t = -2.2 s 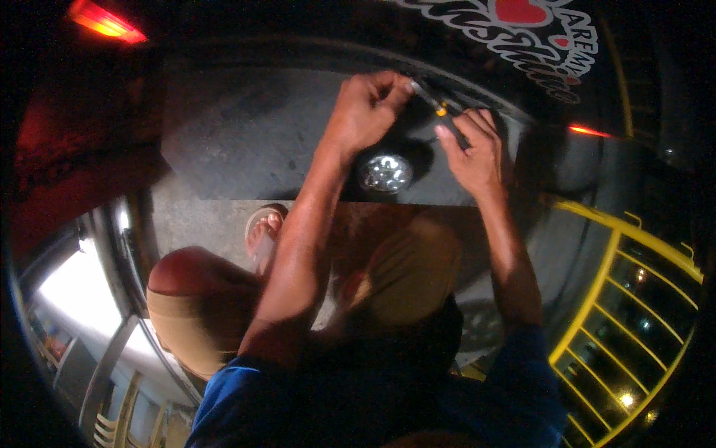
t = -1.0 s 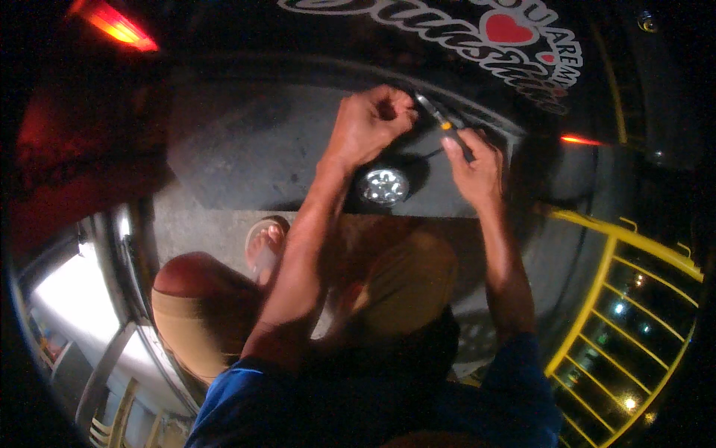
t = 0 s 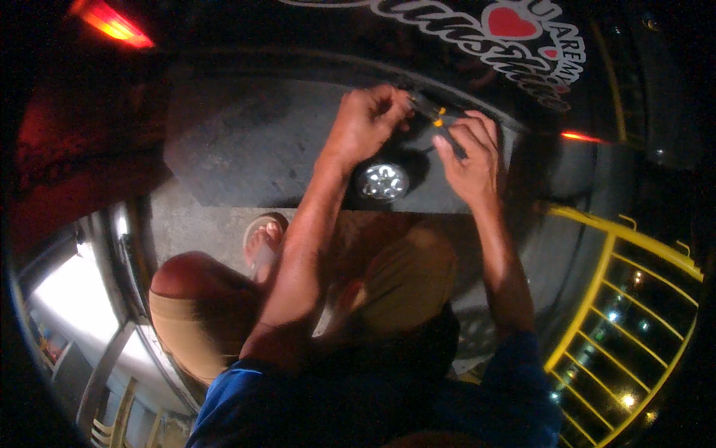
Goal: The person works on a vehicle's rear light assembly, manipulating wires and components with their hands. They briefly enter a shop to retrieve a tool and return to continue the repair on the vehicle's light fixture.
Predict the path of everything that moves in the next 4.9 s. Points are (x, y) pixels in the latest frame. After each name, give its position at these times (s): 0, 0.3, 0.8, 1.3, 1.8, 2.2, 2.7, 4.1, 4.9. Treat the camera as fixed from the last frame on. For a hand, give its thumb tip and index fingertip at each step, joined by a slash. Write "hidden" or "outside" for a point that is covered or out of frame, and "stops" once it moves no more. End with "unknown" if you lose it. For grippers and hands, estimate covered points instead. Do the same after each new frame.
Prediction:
black and yellow pliers: (440, 119) (441, 120) (440, 120) (446, 120) (440, 120) (439, 118) (440, 117) (447, 177) (444, 180)
thin vehicle wires: (408, 95) (410, 96) (410, 94) (415, 96) (407, 95) (405, 96) (411, 97) (415, 98) (395, 102)
left hand: (405, 105)/(405, 107) (411, 106)/(403, 111) (417, 110)/(402, 111) (411, 107)/(411, 106) (408, 101)/(407, 107) (406, 102)/(402, 114) (414, 110)/(403, 115) (407, 101)/(409, 100) (377, 113)/(377, 110)
right hand: (438, 138)/(449, 131) (440, 134)/(450, 133) (442, 131)/(450, 137) (445, 133)/(449, 141) (439, 140)/(448, 134) (438, 137)/(450, 130) (442, 133)/(451, 130) (450, 191)/(455, 184) (438, 128)/(437, 122)

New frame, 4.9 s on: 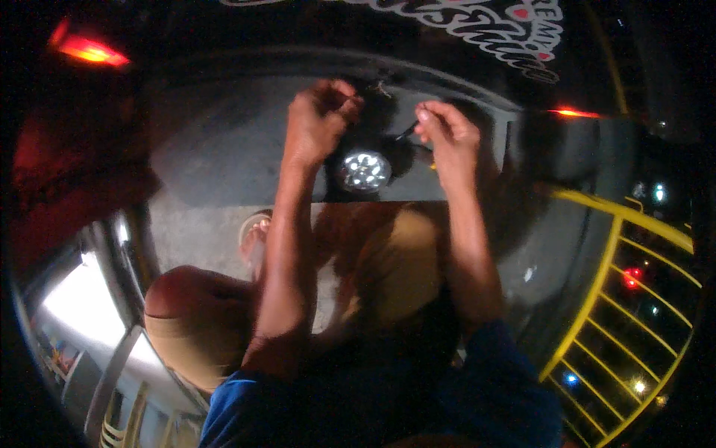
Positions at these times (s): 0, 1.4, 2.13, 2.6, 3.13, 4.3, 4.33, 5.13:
left hand: (357, 102)/(357, 98) (371, 94)/(370, 88) (375, 92)/(372, 86) (377, 95)/(376, 92) (374, 92)/(375, 92) (366, 89)/(374, 94) (367, 89)/(374, 95) (373, 97)/(365, 89)
right hand: (422, 112)/(421, 106) (400, 99)/(399, 95) (388, 94)/(389, 87) (388, 92)/(385, 80) (386, 96)/(385, 85) (386, 93)/(383, 85) (386, 93)/(384, 85) (388, 88)/(387, 83)

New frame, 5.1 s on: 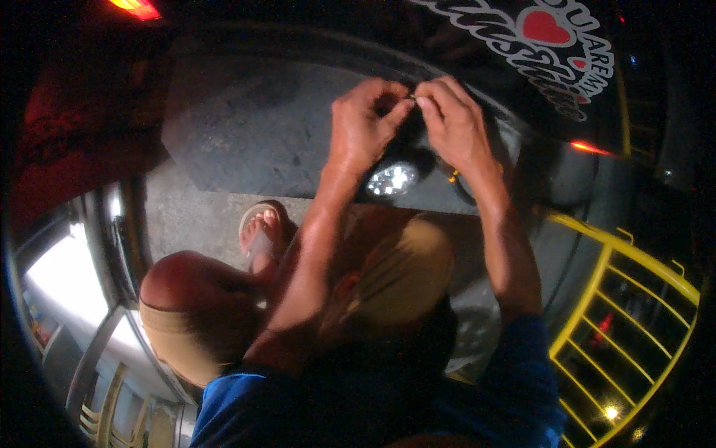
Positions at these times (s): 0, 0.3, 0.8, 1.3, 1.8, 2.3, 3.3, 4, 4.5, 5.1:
left hand: (407, 103)/(400, 93) (407, 103)/(404, 92) (406, 101)/(405, 93) (409, 101)/(407, 106) (409, 109)/(401, 96) (411, 97)/(403, 93) (410, 101)/(403, 93) (402, 97)/(404, 101) (402, 93)/(404, 97) (406, 102)/(396, 87)
right hand: (425, 97)/(425, 91) (424, 96)/(424, 91) (423, 97)/(425, 90) (424, 99)/(424, 94) (427, 97)/(427, 94) (426, 95)/(426, 93) (424, 92)/(424, 91) (427, 105)/(427, 102) (430, 105)/(427, 107) (421, 103)/(418, 105)

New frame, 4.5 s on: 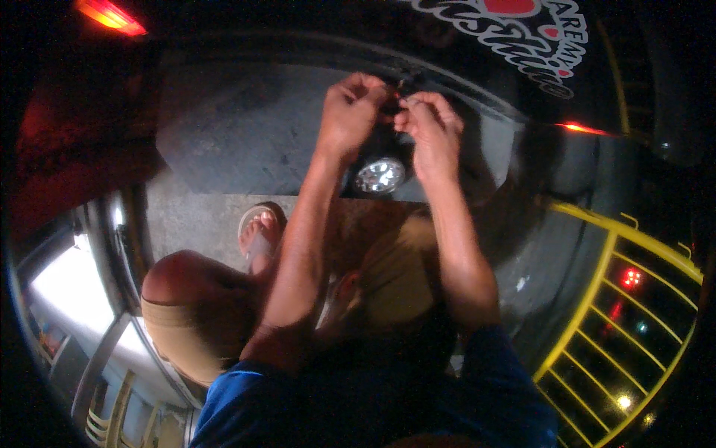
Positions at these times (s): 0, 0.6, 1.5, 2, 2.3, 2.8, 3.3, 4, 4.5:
left hand: (384, 86)/(387, 91) (389, 95)/(379, 82) (385, 98)/(365, 81) (389, 103)/(367, 85) stops
right hand: (413, 96)/(410, 99) (404, 95)/(402, 98) (412, 93)/(412, 85) stops

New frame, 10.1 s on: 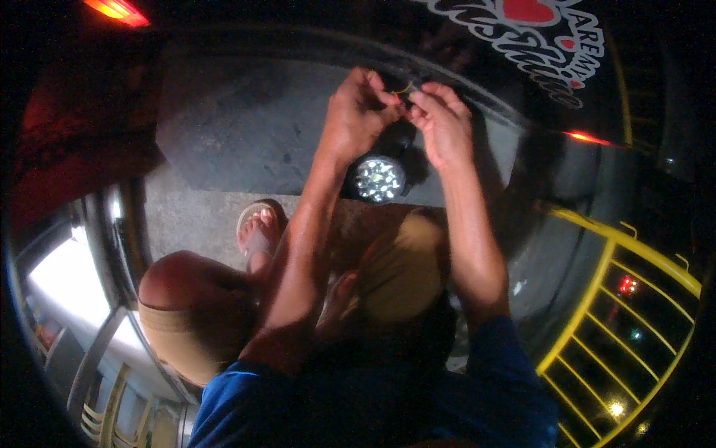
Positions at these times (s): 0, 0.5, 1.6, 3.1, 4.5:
left hand: (395, 109)/(380, 88) (397, 112)/(383, 84) (397, 94)/(398, 98) (396, 89)/(392, 84) (388, 87)/(386, 75)
right hand: (417, 94)/(425, 87) (423, 99)/(427, 92) (403, 110)/(406, 109) (413, 106)/(421, 99) (409, 115)/(410, 112)

